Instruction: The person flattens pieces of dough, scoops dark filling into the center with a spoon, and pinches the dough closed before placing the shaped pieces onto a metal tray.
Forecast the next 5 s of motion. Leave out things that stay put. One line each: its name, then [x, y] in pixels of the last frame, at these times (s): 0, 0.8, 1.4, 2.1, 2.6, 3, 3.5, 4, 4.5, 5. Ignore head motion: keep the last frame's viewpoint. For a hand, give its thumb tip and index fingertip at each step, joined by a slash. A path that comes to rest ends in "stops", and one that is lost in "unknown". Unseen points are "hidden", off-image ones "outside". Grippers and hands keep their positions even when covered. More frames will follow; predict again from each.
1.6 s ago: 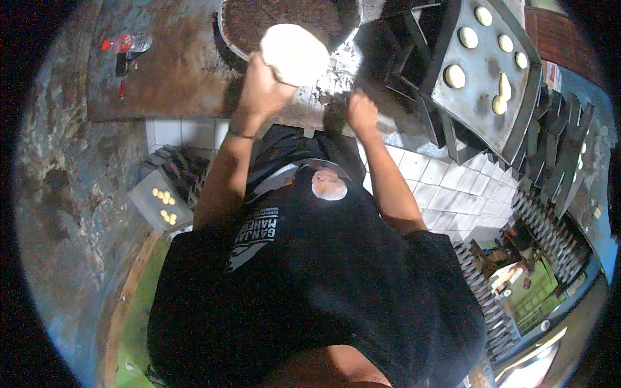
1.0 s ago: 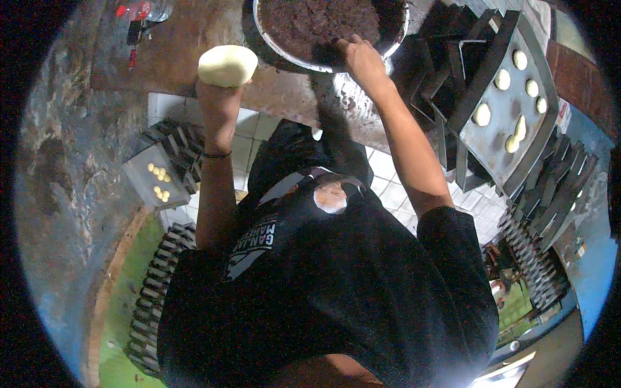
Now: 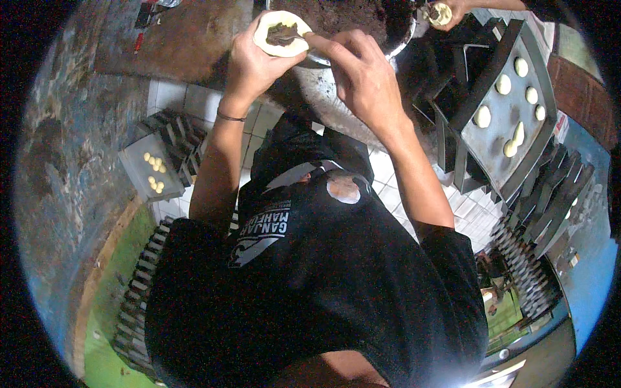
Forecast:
metal spoon: [294, 36] [330, 58] [345, 74] hidden hidden [370, 121] [370, 121] hidden hidden hidden
pale dough piece: [282, 34] [306, 42] [319, 44] [350, 76] [361, 90] [374, 70] [445, 77] [519, 153] [521, 165] [489, 139]
left hand: [306, 50]/[290, 25] [317, 58]/[314, 38] [329, 58]/[329, 39] [353, 106]/[364, 78] [348, 57]/[357, 62] [378, 69]/[385, 53] [444, 75]/[433, 38] [529, 184]/[541, 162] [517, 171]/[532, 147] [481, 135]/[499, 110]
right hand: [336, 67]/[314, 40] [364, 97]/[354, 73] [364, 92]/[356, 93] [359, 93]/[368, 60] [354, 107]/[370, 44] [395, 85]/[403, 51] [449, 87]/[458, 62] [499, 139]/[511, 126] [513, 177]/[532, 157] [478, 150]/[495, 127]

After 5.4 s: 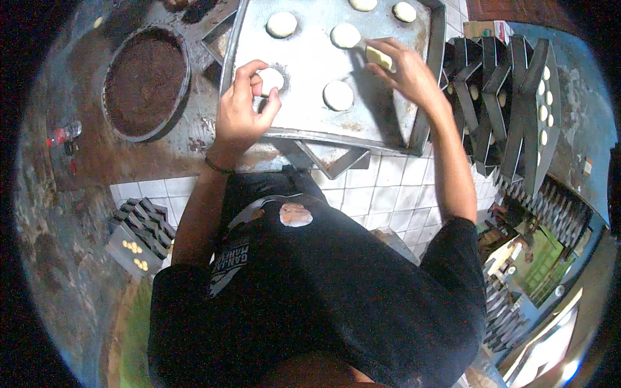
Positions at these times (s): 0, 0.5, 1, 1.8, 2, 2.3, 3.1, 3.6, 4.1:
metal spoon: hidden hidden hidden [235, 133] [223, 139] [177, 103] [144, 124] [136, 134] hidden
pale dough piece: [379, 58] [351, 66] [134, 93] [132, 131] [107, 156] [102, 164] [113, 153] [116, 138] [135, 146]
left hand: [275, 89]/[263, 63] [256, 65]/[264, 56] [87, 98]/[128, 90] [130, 145]/[131, 130] [107, 162]/[108, 148] [102, 163]/[105, 154] [119, 156]/[112, 149] [116, 146]/[112, 136] [136, 165]/[139, 147]
right hand: [372, 67]/[368, 44] [360, 70]/[356, 62] [115, 95]/[124, 92] [225, 139]/[226, 136] [218, 152]/[213, 146] [167, 110]/[156, 103] [128, 129]/[129, 133] [141, 155]/[121, 146] [131, 172]/[132, 136]

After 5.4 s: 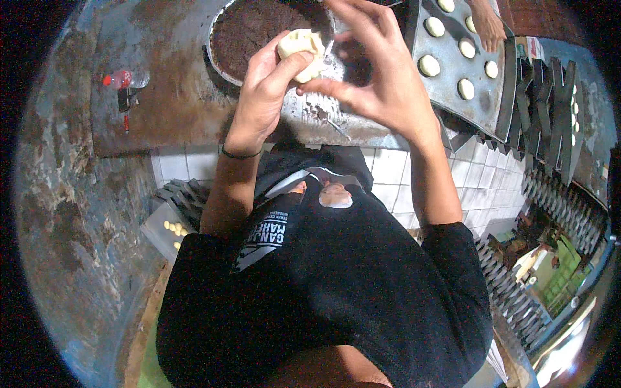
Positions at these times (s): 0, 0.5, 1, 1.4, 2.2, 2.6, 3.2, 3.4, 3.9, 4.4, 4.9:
pale dough piece: [302, 53] [379, 39] [485, 73] [502, 84] [472, 100] [516, 106] hidden hidden hidden hidden hidden
pale dough piece: hidden hidden hidden hidden hidden hidden [452, 77] [444, 73] [460, 83] [381, 58] [294, 89]
left hand: [309, 50]/[315, 42] [425, 33]/[407, 17] [524, 102]/[521, 49] [514, 96]/[524, 70] [458, 89]/[451, 43] [467, 142]/[475, 123] [447, 109]/[442, 100] [453, 116]/[447, 110] [459, 62]/[460, 74] [362, 11]/[385, 27] [310, 101]/[302, 71]
right hand: [319, 53]/[330, 3] [418, 56]/[405, 39] [493, 92]/[488, 72] [514, 115]/[516, 102] [472, 106]/[478, 81] [550, 139]/[538, 120] [459, 92]/[455, 79] [449, 82]/[443, 71] [463, 93]/[459, 79] [389, 24]/[383, 24] [321, 56]/[322, 62]

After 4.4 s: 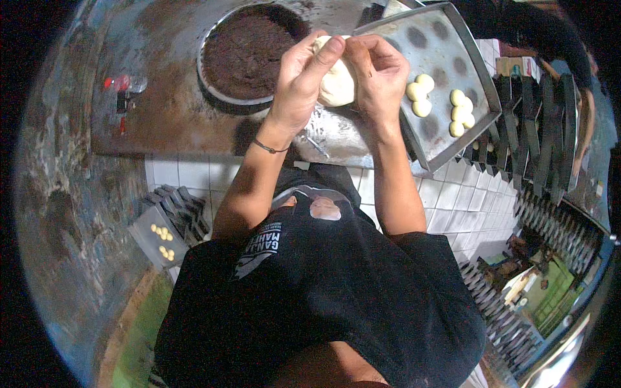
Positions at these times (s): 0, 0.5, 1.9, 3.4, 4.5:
metal spoon: [316, 145] [316, 145] [252, 89] [312, 140] [312, 140]
pale dough piece: [335, 76] [259, 104] [182, 119] [237, 97] [281, 72]
left hand: [311, 31]/[342, 45] [279, 118]/[273, 90] [205, 117]/[199, 117] [253, 117]/[257, 86] [278, 62]/[289, 59]
right hand: [344, 42]/[340, 42] [294, 75]/[297, 80] [255, 90]/[252, 93] [249, 99]/[254, 84] [280, 87]/[278, 50]

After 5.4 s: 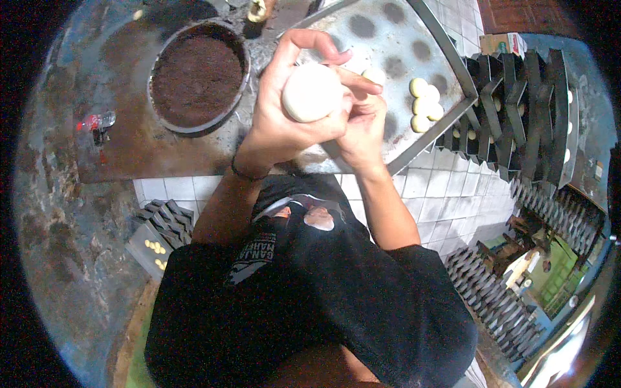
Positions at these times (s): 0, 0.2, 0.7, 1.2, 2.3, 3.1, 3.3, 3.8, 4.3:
metal spoon: [269, 152] [269, 152] [269, 152] [269, 152] hidden hidden hidden [229, 136] [216, 103]
pale dough piece: [312, 92] [312, 68] [327, 48] [321, 48] stops
pale dough piece: [370, 105] [370, 105] [370, 105] [370, 105] [303, 79] [179, 124] [205, 130] [131, 149] [129, 156]
left hand: [347, 105]/[330, 42] [337, 77]/[319, 30] [311, 57]/[281, 16] [253, 115]/[217, 97] [274, 51]/[301, 65] [189, 111]/[186, 90] [204, 152]/[185, 118] [137, 152]/[142, 142] [138, 152]/[136, 145]
right hand: [317, 106]/[313, 85] [327, 108]/[325, 106] [328, 55]/[328, 39] [328, 23]/[323, 23] [302, 84]/[300, 72] [133, 103]/[144, 108] [189, 100]/[213, 109] [241, 140]/[237, 132] [224, 102]/[219, 100]

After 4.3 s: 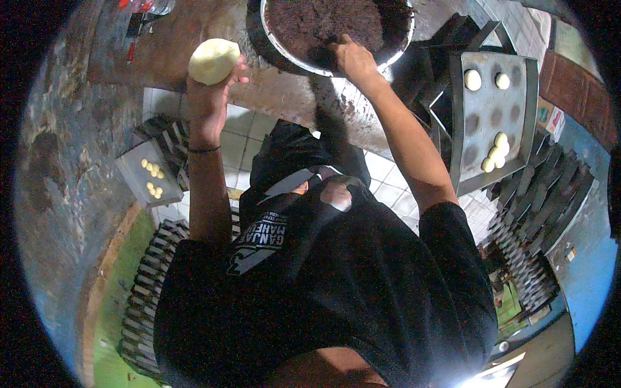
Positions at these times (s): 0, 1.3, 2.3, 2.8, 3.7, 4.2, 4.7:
metal spoon: [333, 48] [353, 89] [355, 104] [356, 110] stops
pale dough piece: [214, 61] [288, 47] [371, 96] [395, 96] [502, 149] [503, 158] [470, 123]
left hand: [237, 63]/[231, 52] [308, 57]/[306, 47] [373, 97]/[381, 87] [396, 90]/[401, 82] [519, 174]/[524, 156] [492, 156]/[507, 135] [446, 116]/[456, 79]
right hand: [342, 52]/[334, 45] [358, 110]/[359, 99] [363, 140]/[401, 75] [408, 116]/[423, 83] [481, 141]/[494, 121] [494, 165]/[506, 146] [453, 125]/[476, 108]

